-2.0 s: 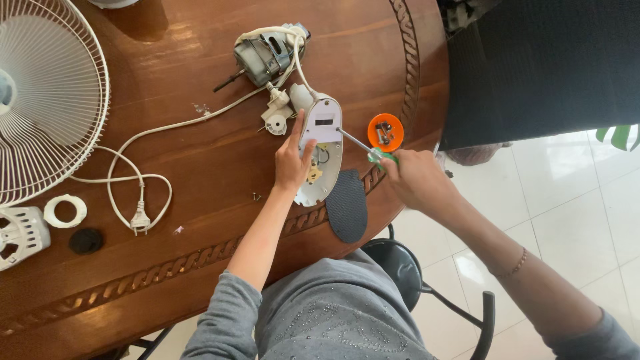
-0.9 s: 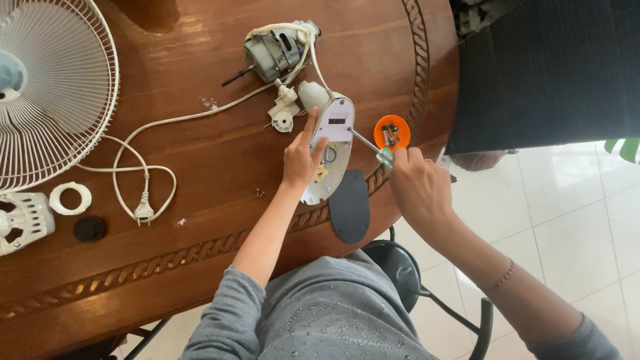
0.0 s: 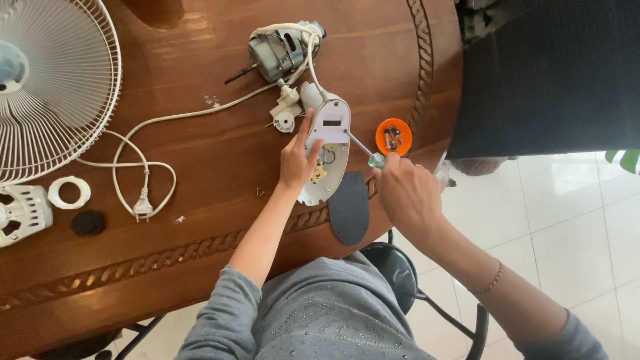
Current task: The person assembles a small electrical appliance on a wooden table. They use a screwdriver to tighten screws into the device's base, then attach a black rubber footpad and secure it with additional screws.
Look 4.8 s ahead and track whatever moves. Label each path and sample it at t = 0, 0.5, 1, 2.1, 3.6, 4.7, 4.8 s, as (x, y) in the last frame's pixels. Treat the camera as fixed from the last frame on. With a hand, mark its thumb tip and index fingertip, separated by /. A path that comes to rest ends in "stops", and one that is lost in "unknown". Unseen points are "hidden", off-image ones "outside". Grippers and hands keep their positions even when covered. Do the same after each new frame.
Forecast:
green-handled screwdriver: (373, 157) (375, 157) (383, 157) (384, 165) (389, 166) (382, 168) (382, 168)
white oval fan base housing: (327, 151) (328, 151) (329, 150) (335, 158) stops
small metal screw: (258, 191) (258, 191) (258, 191) (258, 191) (274, 190) (324, 141) (326, 140)
left hand: (322, 140)/(308, 110) (323, 137)/(307, 108) (325, 137)/(311, 108) (326, 142)/(309, 112) (272, 194)/(271, 186) (323, 144)/(321, 138) (325, 144)/(325, 139)
right hand: (375, 173)/(394, 173) (388, 166)/(397, 161) (397, 157)/(395, 168) (399, 172)/(392, 162) (399, 172)/(393, 166) (393, 178)/(388, 169) (394, 178)/(388, 169)

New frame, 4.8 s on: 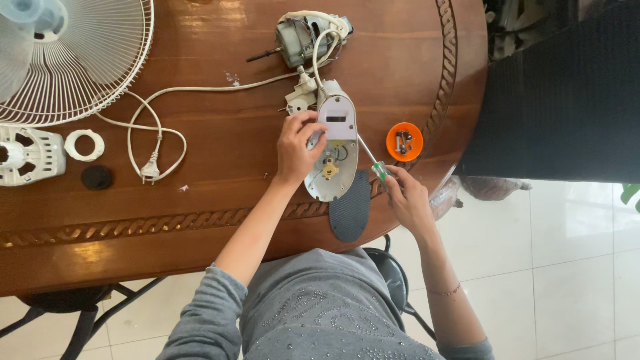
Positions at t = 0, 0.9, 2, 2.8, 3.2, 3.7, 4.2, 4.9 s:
green-handled screwdriver: (377, 166) (383, 169) (380, 164) (373, 163) (370, 164) (357, 162) (349, 163) (347, 154)
left hand: (323, 134)/(323, 129) (332, 133)/(327, 110) (330, 134)/(332, 115) (327, 132)/(319, 106) (327, 135)/(317, 104) (326, 136)/(319, 98) (330, 139)/(328, 101) (326, 142)/(320, 97)
right hand: (388, 177)/(383, 169) (391, 184)/(392, 164) (389, 175)/(394, 161) (379, 180)/(388, 165) (376, 180)/(384, 167) (359, 179)/(369, 164) (365, 180)/(369, 172) (351, 166)/(368, 168)

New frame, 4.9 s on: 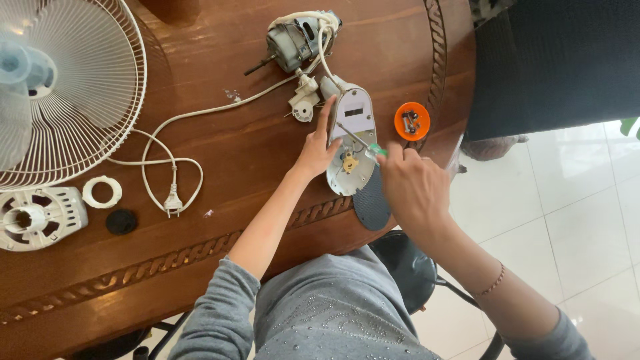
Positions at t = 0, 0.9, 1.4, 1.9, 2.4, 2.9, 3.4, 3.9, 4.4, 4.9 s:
green-handled screwdriver: (371, 149) (364, 150) (363, 149) (367, 152) (366, 146) (360, 150) (365, 145) (363, 150) (356, 141) (357, 141)
right hand: (378, 160)/(396, 160) (366, 181)/(386, 152) (373, 186)/(384, 151) (385, 173)/(391, 163) (380, 170)/(393, 162) (365, 166)/(389, 172) (369, 161)/(390, 161) (364, 168)/(387, 149) (373, 157)/(381, 145) (357, 157)/(381, 152)

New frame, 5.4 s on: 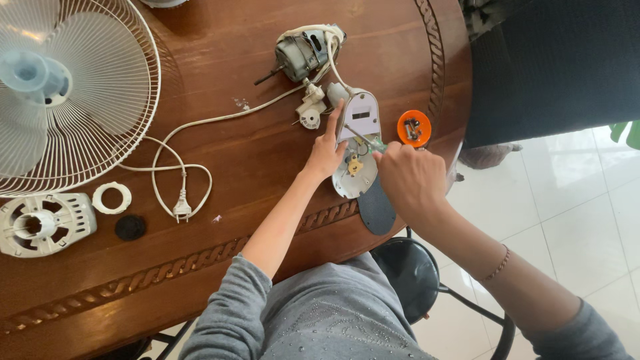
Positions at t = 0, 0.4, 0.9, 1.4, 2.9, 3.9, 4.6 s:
green-handled screwdriver: (374, 145) (372, 143) (375, 145) (374, 147) (369, 144) (365, 148) (394, 166)
white oval fan base housing: (357, 144) (359, 146) (358, 145) (357, 145) (357, 143) (348, 147) (350, 166)
small metal screw: (345, 125) (347, 125) (345, 126) (345, 126) (346, 125) hidden (333, 147)
left hand: (348, 143)/(339, 102) (348, 144)/(340, 103) (347, 143)/(338, 102) (347, 142)/(338, 102) (345, 141)/(339, 101) (333, 147)/(319, 111) (335, 159)/(329, 126)
right hand: (374, 160)/(396, 166) (379, 155)/(396, 161) (382, 156)/(403, 166) (379, 160)/(397, 167) (393, 169)/(390, 157) (374, 156)/(383, 167) (409, 188)/(407, 163)

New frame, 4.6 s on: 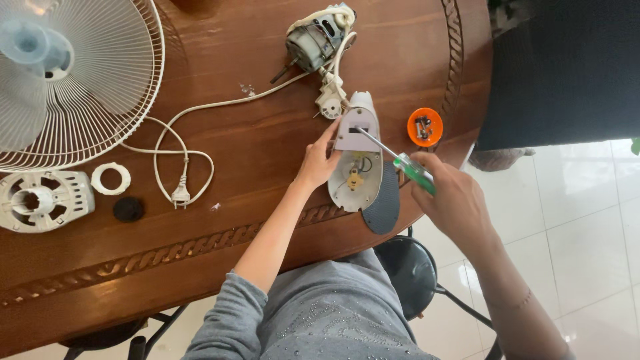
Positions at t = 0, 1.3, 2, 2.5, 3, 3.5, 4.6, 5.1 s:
green-handled screwdriver: (401, 160) (407, 171) (405, 171) (406, 172) (407, 172) (401, 160) (417, 175) (419, 180)
white oval fan base housing: (356, 158) (378, 155) (378, 156) (379, 155) (379, 155) (375, 153) (351, 129) (355, 130)
small metal screw: (340, 138) (374, 136) (375, 136) (376, 136) (377, 136) (375, 130) (336, 107) (342, 108)
left hand: (341, 150)/(338, 116) (367, 149)/(362, 111) (367, 150)/(363, 111) (367, 149)/(363, 111) (367, 150)/(364, 111) (364, 144)/(369, 107) (331, 120)/(333, 108) (333, 127)/(333, 110)
right hand: (415, 184)/(414, 158) (413, 196)/(418, 171) (412, 197)/(417, 171) (416, 198)/(419, 173) (418, 196)/(422, 175) (401, 180)/(418, 180) (406, 195)/(418, 170) (390, 205)/(387, 163)

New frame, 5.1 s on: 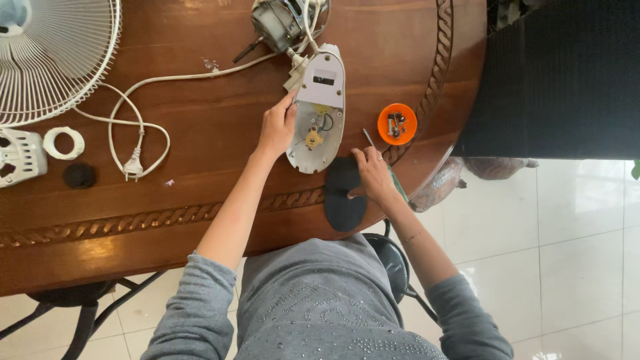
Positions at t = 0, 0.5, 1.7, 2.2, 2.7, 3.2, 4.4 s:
black rubber footpad: (345, 193) (322, 156) (308, 140) stops
left hand: (294, 105)/(296, 87) (295, 105)/(298, 89) (312, 106)/(305, 92) (309, 105)/(305, 95) (307, 103)/(302, 91) (307, 104)/(304, 88) (313, 118)/(303, 92)
right hand: (353, 194)/(355, 150) (344, 132)/(352, 118) (335, 112)/(344, 108) (333, 108)/(343, 103) (329, 108)/(330, 104) (329, 109)/(331, 110) (322, 116)/(328, 105)

